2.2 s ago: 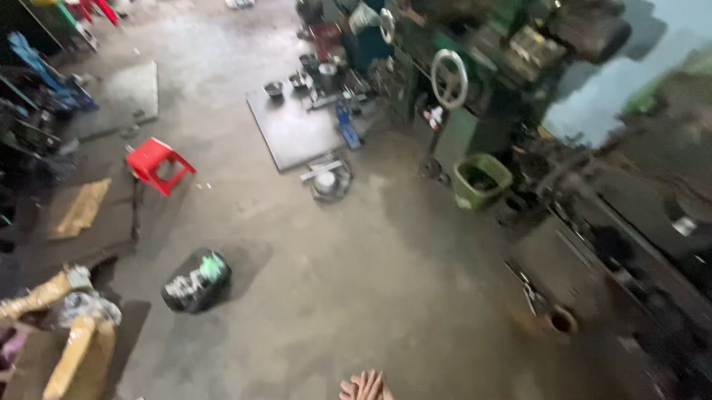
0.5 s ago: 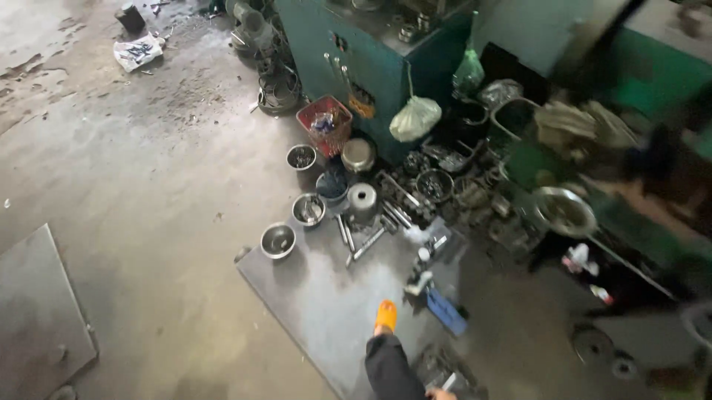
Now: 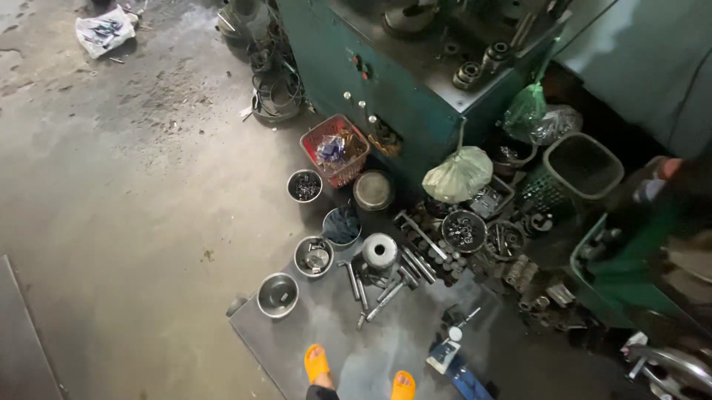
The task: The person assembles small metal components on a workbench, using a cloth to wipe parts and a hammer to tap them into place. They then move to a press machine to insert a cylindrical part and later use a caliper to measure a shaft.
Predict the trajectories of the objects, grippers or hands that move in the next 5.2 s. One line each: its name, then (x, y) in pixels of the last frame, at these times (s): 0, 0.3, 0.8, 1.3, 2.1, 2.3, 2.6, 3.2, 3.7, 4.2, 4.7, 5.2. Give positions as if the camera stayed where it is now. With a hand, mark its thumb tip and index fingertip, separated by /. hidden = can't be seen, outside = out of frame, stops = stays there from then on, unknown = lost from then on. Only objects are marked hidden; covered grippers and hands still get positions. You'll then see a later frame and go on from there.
cylindrical steel anvil block: (379, 252) (379, 252) (379, 252) (379, 252) (379, 252) (379, 252) (406, 241) (404, 245) (398, 252) stops
small steel hammer: (350, 277) (350, 277) (350, 277) (350, 277) (371, 297) stops
steel rod: (363, 294) (363, 294) (363, 294) (363, 294) (381, 307) stops
crankshaft half with round web: (317, 257) (317, 257) (317, 257) (317, 257) (317, 257) (317, 257) (317, 257) (317, 257) (317, 257) (317, 257) (317, 257) (333, 249)

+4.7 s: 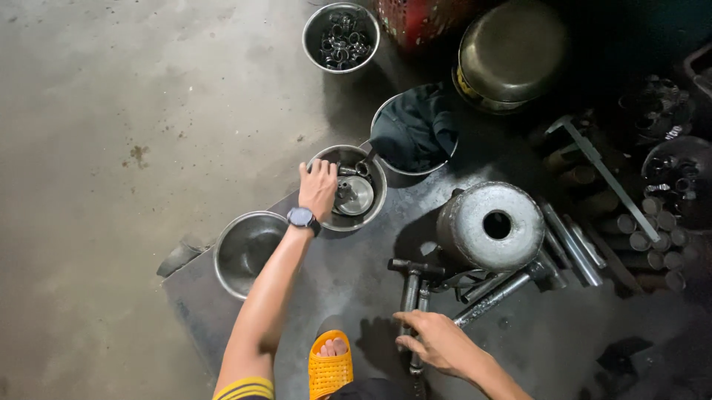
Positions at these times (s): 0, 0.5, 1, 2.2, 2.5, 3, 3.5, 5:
crankshaft half with round web: (353, 196) (362, 192) (365, 186) (633, 287) (542, 248) (489, 240) (486, 245) (474, 238)
thin metal punch: hidden hidden hidden hidden hidden hidden (581, 311) (461, 244)
left hand: (329, 182)/(330, 169) (368, 183)/(356, 196) (371, 193)/(371, 172) (464, 315)/(463, 306) (455, 294)/(458, 288) (462, 254)/(466, 237) (509, 284)/(523, 227) (465, 255)/(470, 251)
right hand: (398, 343)/(397, 316) (397, 343)/(395, 315) (424, 293)/(418, 277) (657, 322)/(704, 269) (535, 271)/(601, 218) (492, 278)/(512, 212) (589, 309)/(593, 305) (421, 352)/(438, 353)

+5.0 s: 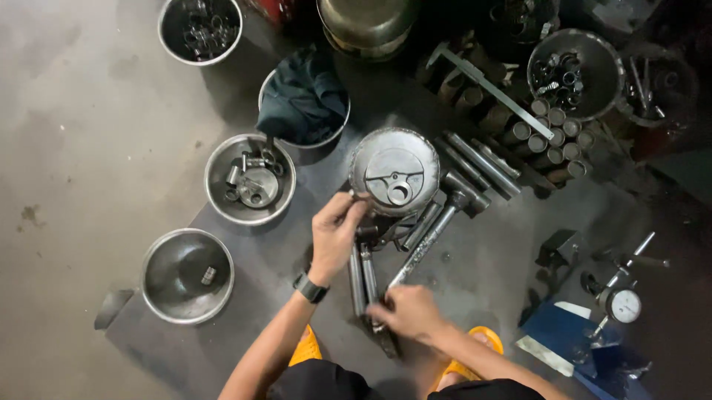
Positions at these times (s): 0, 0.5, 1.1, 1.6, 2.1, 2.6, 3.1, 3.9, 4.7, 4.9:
crankshaft half with round web: (395, 179) (395, 179) (387, 188) (384, 200) (384, 198) (385, 200) (385, 203) stops
short ribbed metal tool: (386, 339) (382, 356) (432, 197) (413, 214) (414, 214) (417, 216) (418, 216) (419, 197) (417, 197) (413, 197)
thin metal punch: (356, 196) (375, 177) (352, 190) (369, 195) (375, 188) (379, 189) (380, 189) (390, 198) (383, 190) (391, 195)
left hand: (362, 205)/(368, 200) (377, 188)/(376, 180) (358, 202)/(358, 191) (371, 206)/(369, 195) (376, 203)/(376, 193) (379, 202)/(380, 191) (381, 202)/(382, 191) (386, 208)/(389, 193) (382, 203)/(384, 191) (384, 209)/(390, 192)
right hand: (371, 309)/(390, 303) (377, 357)/(380, 355) (406, 211)/(413, 175) (392, 226)/(398, 191) (394, 224)/(397, 190) (396, 224)/(400, 189) (397, 224)/(402, 189) (413, 199)/(420, 177) (411, 198)/(419, 175) (407, 197)/(413, 176)

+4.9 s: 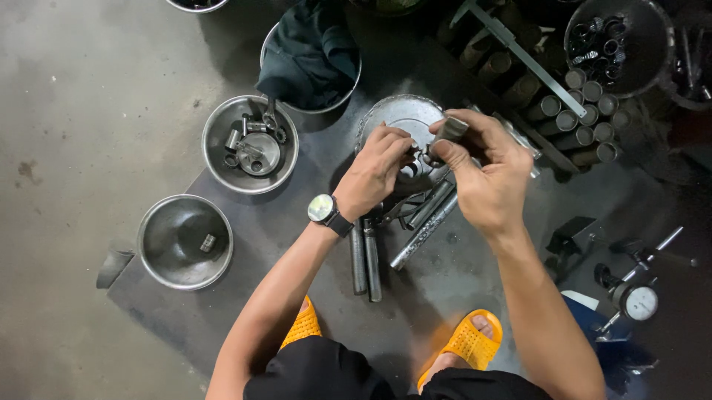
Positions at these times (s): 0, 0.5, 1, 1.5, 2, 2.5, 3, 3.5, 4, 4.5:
crankshaft half with round web: (408, 149) (408, 149) (408, 149) (417, 161) (413, 156) (412, 152) (410, 153) (410, 157) (402, 166) (401, 166)
short ribbed metal tool: (447, 137) (459, 166) (439, 271) stops
thin metal punch: (413, 148) (397, 166) (417, 256) (429, 247) (422, 252) (418, 258) (422, 265) (442, 225) (555, 221) hidden
left hand: (403, 163)/(412, 143) (399, 172)/(403, 157) (414, 272)/(409, 254) (418, 199)/(421, 113) (416, 192)/(403, 100) (417, 189)/(397, 93) (414, 189)/(397, 97) (411, 191)/(401, 107) (396, 200)/(391, 125) (401, 201)/(391, 127)
right hand: (437, 142)/(446, 116) (451, 173)/(456, 149) (426, 257)/(417, 240) (446, 238)/(442, 238) (437, 244)/(434, 245) (432, 253)/(428, 252) (434, 251)/(430, 255) (450, 227)/(443, 217) (562, 221)/(572, 216) (573, 193)/(597, 194)

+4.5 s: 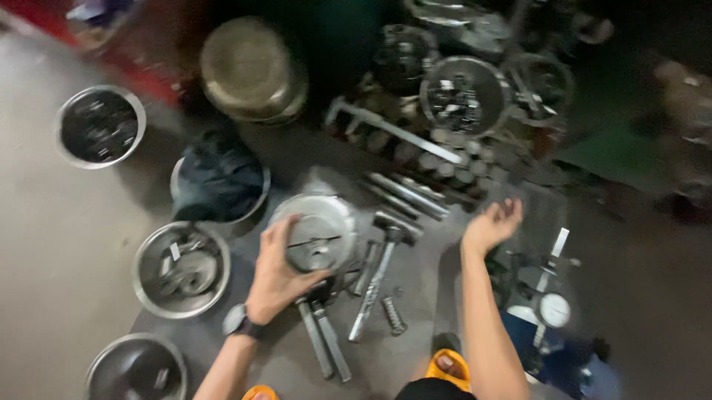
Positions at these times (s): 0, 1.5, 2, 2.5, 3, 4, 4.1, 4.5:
crankshaft half with round web: (314, 243) (320, 231) (320, 231) (320, 231) (309, 214) (309, 241) (309, 246) (296, 252)
short shiny steel crank pin: hidden (238, 297) (317, 288) (339, 291) (345, 296) (340, 277) (339, 279) (338, 291)
left hand: (326, 271)/(294, 212) (247, 310)/(205, 292) (312, 301)/(305, 273) (319, 255)/(297, 208) (320, 244)/(285, 174) (325, 275)/(295, 211) (323, 286)/(296, 221) (331, 300)/(318, 284)
right hand: (496, 206)/(516, 201) (271, 323)/(265, 286) (330, 298)/(325, 272) (333, 306)/(329, 278) (339, 312)/(338, 280) (335, 292)/(335, 264) (333, 290)/(335, 262) (344, 307)/(339, 288)

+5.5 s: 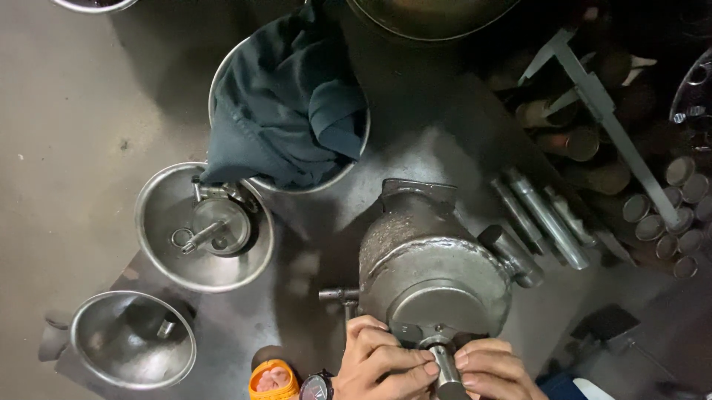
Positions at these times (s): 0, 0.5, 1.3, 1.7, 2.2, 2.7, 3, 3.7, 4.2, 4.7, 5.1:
large steel hammer: (508, 259) (508, 259) (508, 259) (508, 259) (508, 259) (508, 259) (473, 294) outside hidden hidden outside
short shiny steel crank pin: (446, 372) (441, 362) (445, 363) (446, 366) (455, 385) (465, 330) (474, 332) (481, 328) (467, 326) (476, 322) (475, 300)
left hand: (433, 381)/(431, 366) (430, 376)/(430, 361) (432, 372)/(437, 361) (432, 372)/(437, 361) (424, 382)/(447, 361) (446, 347)/(467, 321) (457, 349)/(475, 325) (467, 348)/(478, 320) (468, 347)/(472, 309) (465, 343)/(471, 314) (468, 326)/(469, 292)
right hand: (455, 385)/(470, 375) (462, 385)/(467, 374) (467, 378)/(476, 376) (461, 384)/(468, 381) (441, 392)/(474, 379) (495, 289)/(499, 285) (467, 286)/(480, 289) outside unknown

